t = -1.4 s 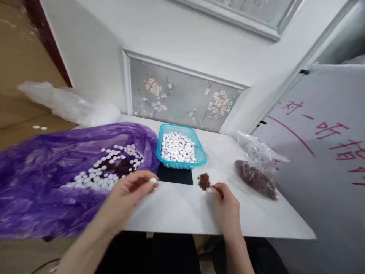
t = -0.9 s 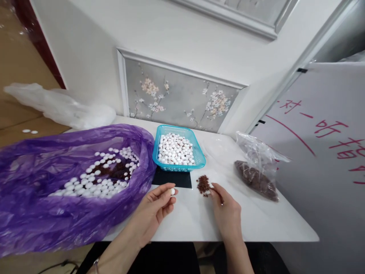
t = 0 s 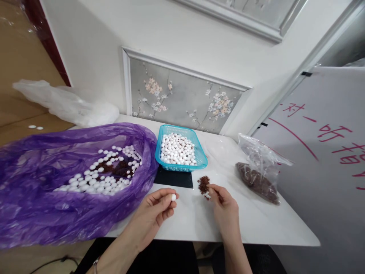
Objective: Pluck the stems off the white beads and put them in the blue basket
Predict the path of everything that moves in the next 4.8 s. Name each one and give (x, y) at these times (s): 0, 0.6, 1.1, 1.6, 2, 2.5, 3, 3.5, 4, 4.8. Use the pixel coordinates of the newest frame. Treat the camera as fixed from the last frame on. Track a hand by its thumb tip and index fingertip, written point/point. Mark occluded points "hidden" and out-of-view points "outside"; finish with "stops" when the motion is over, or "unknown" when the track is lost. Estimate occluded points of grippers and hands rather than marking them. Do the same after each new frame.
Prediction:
small brown bead cap: hidden (208, 190) (189, 204) (189, 206) (188, 204) (188, 209) (187, 212) (184, 205) hidden hidden
left hand: (174, 197)/(175, 195) (174, 196)/(175, 194) (190, 210)/(191, 199) (187, 207)/(191, 211) (181, 205)/(187, 206) (185, 208)/(191, 211) (184, 211)/(190, 214) (177, 208)/(186, 207) (175, 216)/(189, 211) (181, 212)/(179, 229)
right hand: (211, 190)/(209, 188) (211, 190)/(209, 186) (195, 206)/(191, 206) (198, 210)/(188, 203) (197, 209)/(188, 206) (196, 214)/(189, 210) (193, 215)/(188, 213) (189, 209)/(185, 213) (189, 205)/(192, 225) (188, 222)/(183, 228)

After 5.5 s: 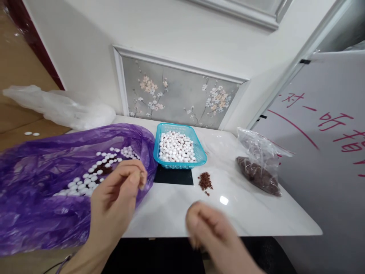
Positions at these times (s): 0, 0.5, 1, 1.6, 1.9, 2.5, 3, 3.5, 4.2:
small brown bead cap: hidden hidden hidden (175, 198) (177, 197) (172, 194) (177, 195) (212, 204) (217, 197)
left hand: (143, 178)/(146, 182) (164, 185)/(167, 194) (168, 198)/(179, 210) (172, 203)/(181, 210) (176, 207)/(186, 199) (168, 196)/(173, 208) (175, 198)/(180, 208) (196, 205)/(203, 204) (209, 202)/(214, 196)
right hand: (188, 216)/(192, 229) (197, 172)/(193, 165) (180, 198)/(171, 197) (180, 202)/(172, 195) (182, 204)/(177, 199) (179, 203)/(170, 192) (183, 199)/(177, 198) (217, 205)/(212, 209) (221, 197)/(220, 197)

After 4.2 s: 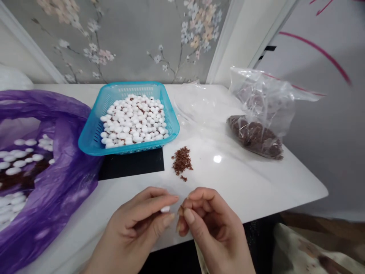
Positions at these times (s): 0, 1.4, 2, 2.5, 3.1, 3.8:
white bead with brown stem: (165, 209) (135, 206) (95, 224) (99, 224) (107, 226) (89, 226)
small brown bead cap: (182, 209) (157, 217) (95, 233) hidden hidden hidden
left hand: (171, 215)/(180, 204) (135, 204)/(141, 188) (93, 221)/(98, 217) (94, 227)/(99, 219) (107, 228)/(112, 225) (94, 231)/(99, 217)
right hand: (188, 210)/(189, 204) (161, 219)/(161, 219) (98, 234)/(97, 237) (95, 235)/(104, 235) (101, 232)/(115, 230) (193, 182)/(193, 178)

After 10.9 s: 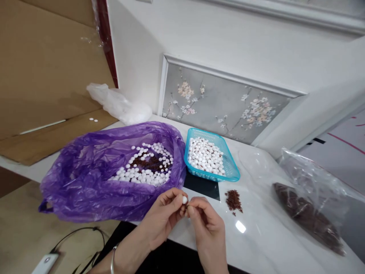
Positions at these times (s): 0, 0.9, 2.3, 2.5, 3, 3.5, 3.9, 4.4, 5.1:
white bead with brown stem: hidden hidden hidden hidden hidden hidden (161, 169) (196, 200) (192, 200)
small brown bead cap: hidden hidden hidden hidden hidden hidden hidden (236, 208) (195, 205)
left hand: (185, 196)/(185, 202) (187, 199)/(185, 200) (201, 178)/(206, 164) (171, 192)/(181, 183) (139, 207)/(159, 191) (139, 170)/(144, 167) (160, 172)/(161, 167) (196, 199)/(198, 196) (192, 197)/(195, 200)
right hand: (191, 206)/(187, 212) (189, 202)/(189, 203) (200, 219)/(195, 222) (201, 213)/(195, 212) (196, 158)/(198, 163) (233, 169)/(226, 168) (248, 209)/(243, 211) (240, 212)/(236, 211) (198, 205)/(195, 208)

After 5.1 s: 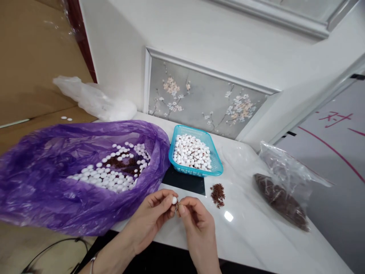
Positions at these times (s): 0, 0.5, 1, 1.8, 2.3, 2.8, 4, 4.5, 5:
white bead with brown stem: (175, 200) (174, 199) (175, 200) (176, 201) (176, 202) (178, 203) (191, 162) hidden hidden
small brown bead cap: (177, 205) (177, 208) (186, 218) (179, 207) (179, 204) hidden hidden hidden hidden
left hand: (175, 197)/(177, 199) (174, 196)/(176, 202) (182, 218)/(187, 226) (177, 196)/(175, 205) (177, 198)/(176, 205) (179, 200)/(177, 206) (196, 169)/(193, 158) (158, 175)/(166, 169) (136, 173)/(141, 171)
right hand: (181, 204)/(177, 208) (182, 207)/(178, 213) (189, 215)/(186, 222) (184, 205)/(182, 212) (182, 207)/(180, 213) (182, 204)/(181, 210) (224, 206)/(218, 203) (225, 210)/(223, 210) (228, 211)/(222, 208)

